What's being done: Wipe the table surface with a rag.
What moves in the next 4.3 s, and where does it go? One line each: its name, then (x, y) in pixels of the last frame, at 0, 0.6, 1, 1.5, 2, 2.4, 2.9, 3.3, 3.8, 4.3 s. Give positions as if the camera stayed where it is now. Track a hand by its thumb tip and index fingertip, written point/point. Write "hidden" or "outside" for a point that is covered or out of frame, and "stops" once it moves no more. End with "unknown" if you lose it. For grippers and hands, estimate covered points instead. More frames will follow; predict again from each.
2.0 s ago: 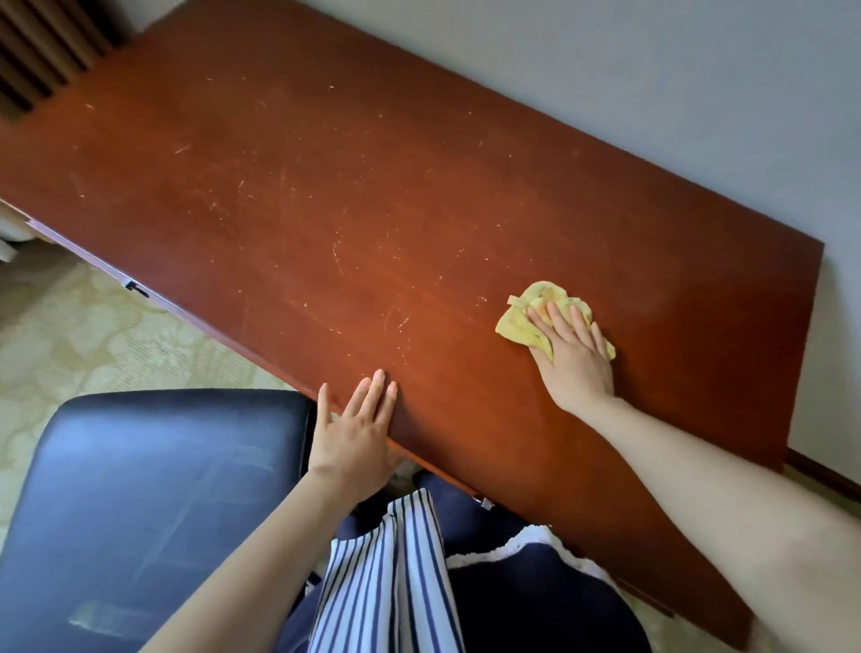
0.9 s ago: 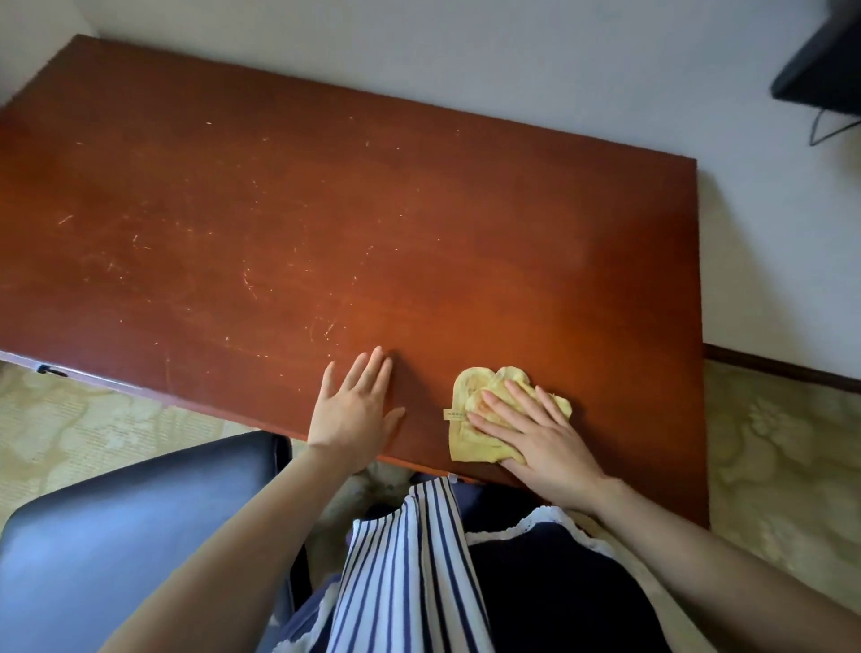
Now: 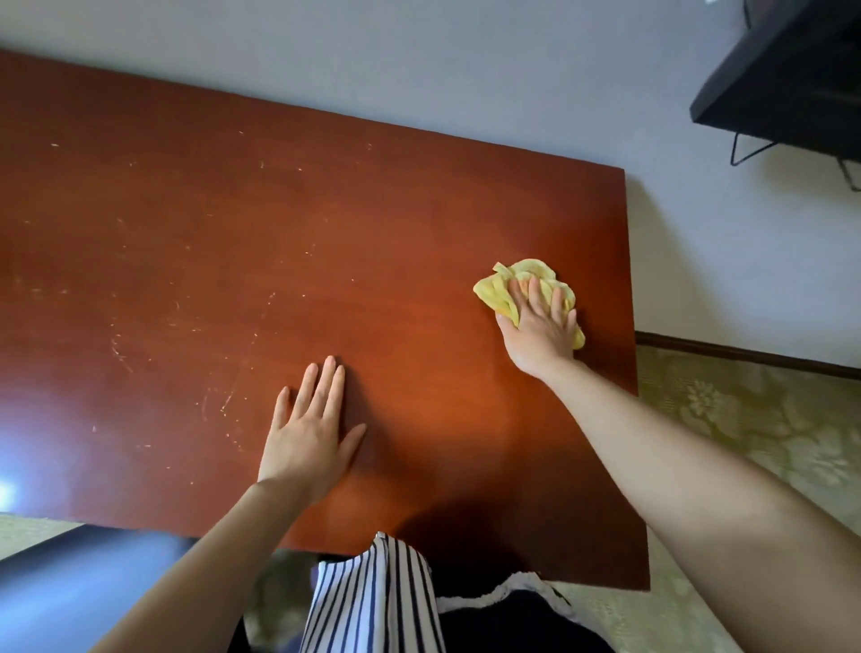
yellow rag: (529, 298) (320, 286) (442, 324) (500, 238) (336, 219) (359, 315) (473, 268) (415, 216) (366, 303) (498, 265)
left hand: (363, 414)/(334, 357) (360, 407)/(338, 359) (367, 413)/(339, 358) (365, 412)/(335, 356) (363, 414)/(337, 356) (363, 413)/(336, 359) (362, 412)/(334, 356) (360, 411)/(335, 356) (355, 409)/(335, 357) (372, 316)/(356, 266)
right hand: (500, 309)/(515, 277) (306, 321)/(290, 284) (425, 358)/(421, 315) (477, 254)/(484, 221) (314, 246)/(309, 215) (347, 345)/(331, 319) (466, 296)/(467, 265) (391, 233)/(397, 205) (360, 339)/(340, 304) (485, 297)/(484, 258)

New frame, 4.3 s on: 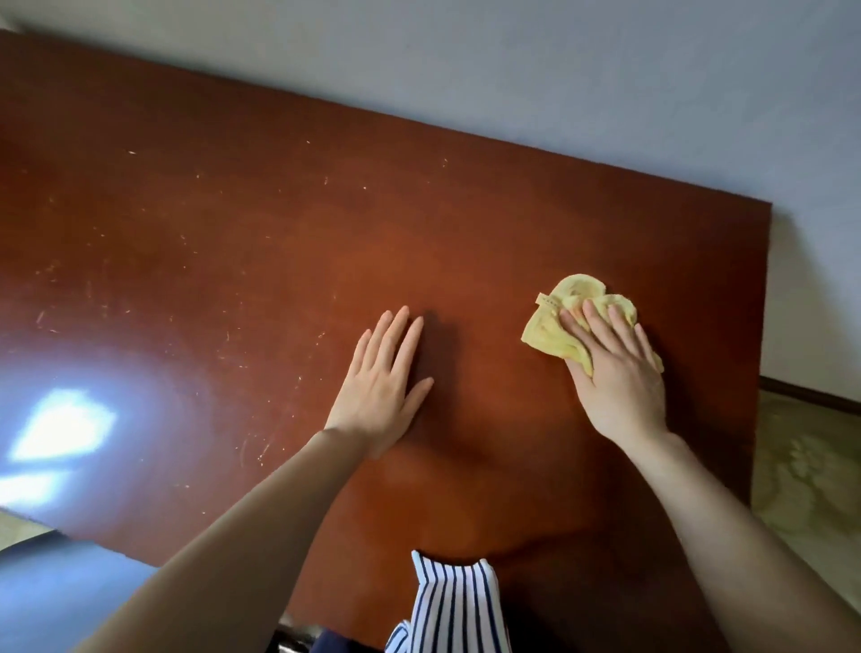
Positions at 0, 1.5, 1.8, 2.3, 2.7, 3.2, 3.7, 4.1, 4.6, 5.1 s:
yellow rag: (585, 323) (537, 264) (592, 204) (471, 208) (556, 315) (662, 195) (491, 264) (487, 289) (443, 143) (345, 220)
left hand: (427, 372)/(415, 313) (415, 345)/(413, 294) (416, 345)/(413, 297) (415, 343)/(414, 298) stops
right hand: (563, 359)/(568, 311) (517, 298)/(515, 260) (567, 226)/(575, 195) (445, 234)/(442, 212) (537, 337)/(533, 316) (635, 199)/(651, 173) (460, 289)/(471, 260) (458, 312)/(464, 280) (413, 160)/(418, 127) (333, 253)/(317, 221)

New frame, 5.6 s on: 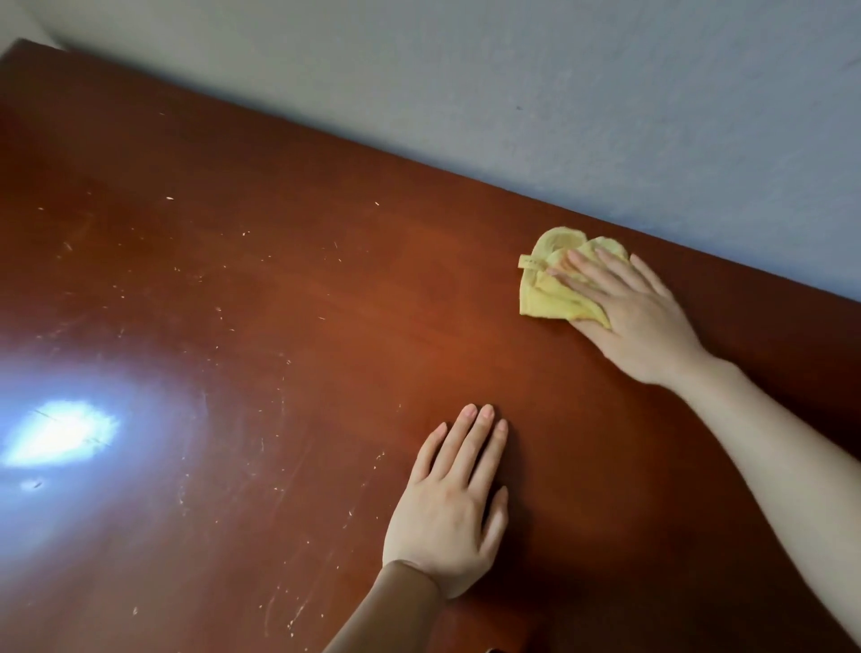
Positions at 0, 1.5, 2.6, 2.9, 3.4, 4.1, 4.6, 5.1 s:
yellow rag: (573, 276) (643, 303) (640, 372) (752, 344) (653, 290) (715, 549) (667, 339) (450, 515)
left hand: (501, 491)/(497, 425) (496, 486)/(497, 421) (497, 480)/(497, 418) (496, 481)/(498, 421) (505, 486)/(501, 417) (519, 500)/(498, 418) (498, 515)/(491, 434) outside/(345, 569)
right hand: (562, 309)/(553, 264) (630, 323)/(628, 276) (618, 401)/(604, 352) (733, 362)/(740, 315) (610, 306)/(616, 274) (689, 592)/(683, 526) (629, 351)/(638, 311) (415, 568)/(409, 504)

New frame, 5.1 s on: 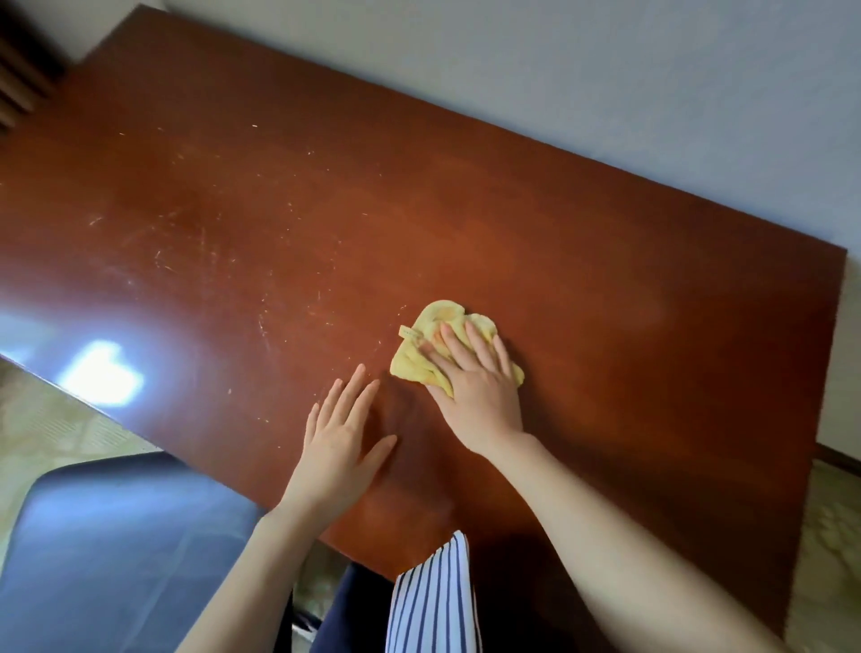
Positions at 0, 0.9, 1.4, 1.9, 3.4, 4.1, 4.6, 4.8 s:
yellow rag: (451, 347) (494, 286) (393, 334) (448, 466) (403, 485) (427, 306) (264, 414) (301, 478)
left hand: (393, 427)/(376, 369) (346, 512)/(235, 458) (341, 512)/(224, 457) (342, 514)/(228, 458) (334, 523)/(224, 459) (335, 525)/(226, 457) (286, 543)/(204, 488) (275, 524)/(195, 477)
right hand: (424, 377)/(422, 342) (479, 302)/(483, 270) (373, 368)/(371, 326) (450, 516)/(424, 473) (408, 535)/(377, 490) (409, 326)/(413, 294) (256, 456)/(236, 425) (310, 523)/(276, 496)

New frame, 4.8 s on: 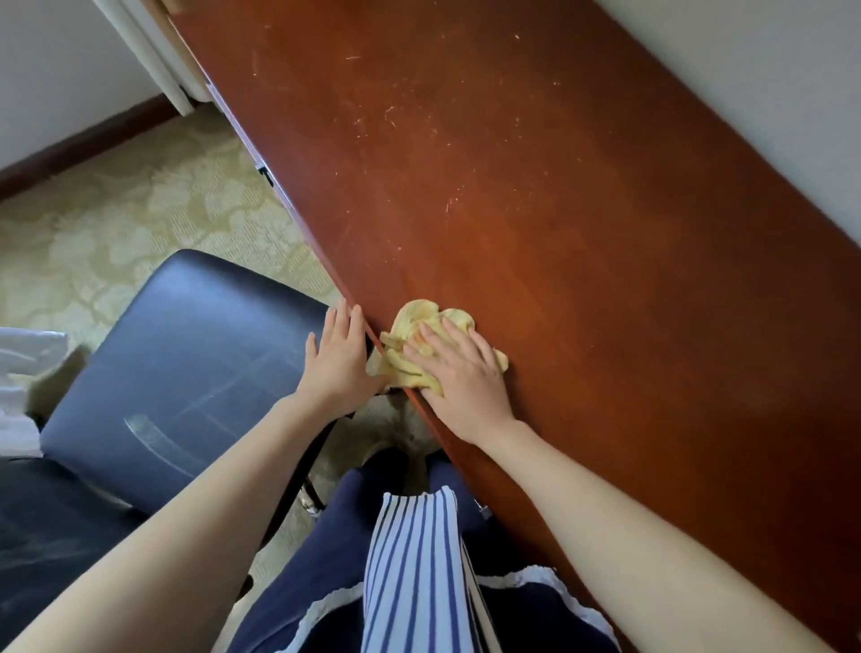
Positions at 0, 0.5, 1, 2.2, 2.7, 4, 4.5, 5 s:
yellow rag: (430, 346) (556, 374) (544, 243) (502, 472) (539, 508) outside (732, 475) (521, 368)
left hand: (393, 369)/(353, 298) (437, 366)/(383, 298) (419, 346)/(388, 299) (422, 375)/(403, 309) (433, 393)/(411, 313) (505, 517)/(542, 415) (473, 474)/(497, 392) (484, 411)/(475, 329)
right hand: (421, 384)/(404, 348) (554, 409)/(535, 361) (520, 261)/(530, 224) (467, 495)/(493, 443) (503, 522)/(530, 475) outside (682, 459)/(726, 441) (472, 386)/(500, 338)

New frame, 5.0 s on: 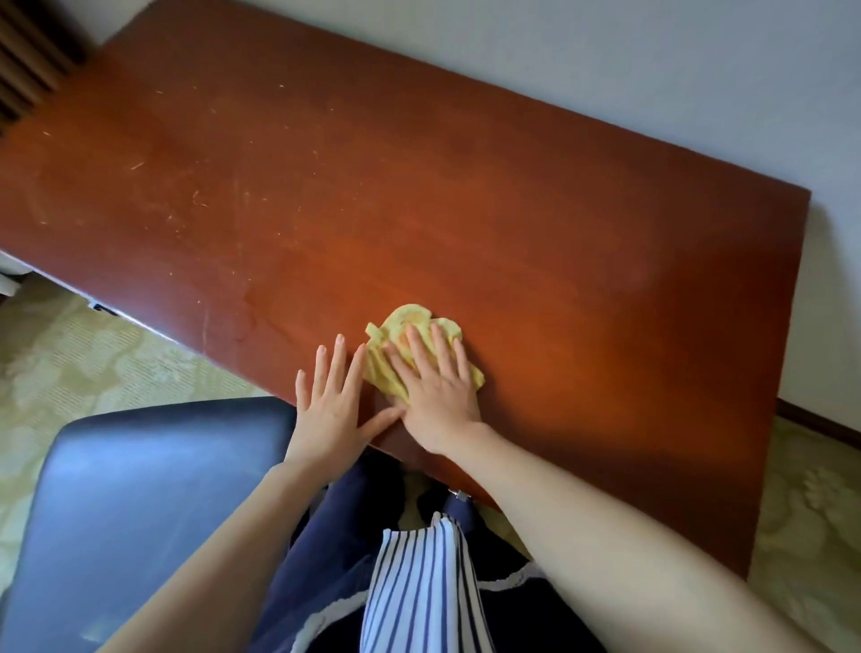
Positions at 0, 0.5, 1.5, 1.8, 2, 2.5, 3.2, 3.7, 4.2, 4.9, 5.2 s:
yellow rag: (418, 353) (367, 269) (372, 249) (439, 294) (468, 269) (471, 132) (391, 141) (488, 145) (429, 79) (416, 160) (496, 146)
left hand: (400, 406)/(360, 342) (346, 298)/(305, 248) (345, 308)/(307, 234) (346, 310)/(307, 233) (350, 287)/(310, 241) (398, 218)/(359, 160) (368, 195)/(362, 177) stops
right hand: (387, 392)/(388, 338) (368, 297)/(337, 266) (363, 283)/(342, 247) (446, 337)/(417, 294) (474, 309)/(456, 262) (452, 150)/(468, 122) (380, 161)/(372, 146) (484, 169)/(471, 147) (408, 95)/(412, 70) (403, 176)/(400, 166) (483, 165)/(488, 141)

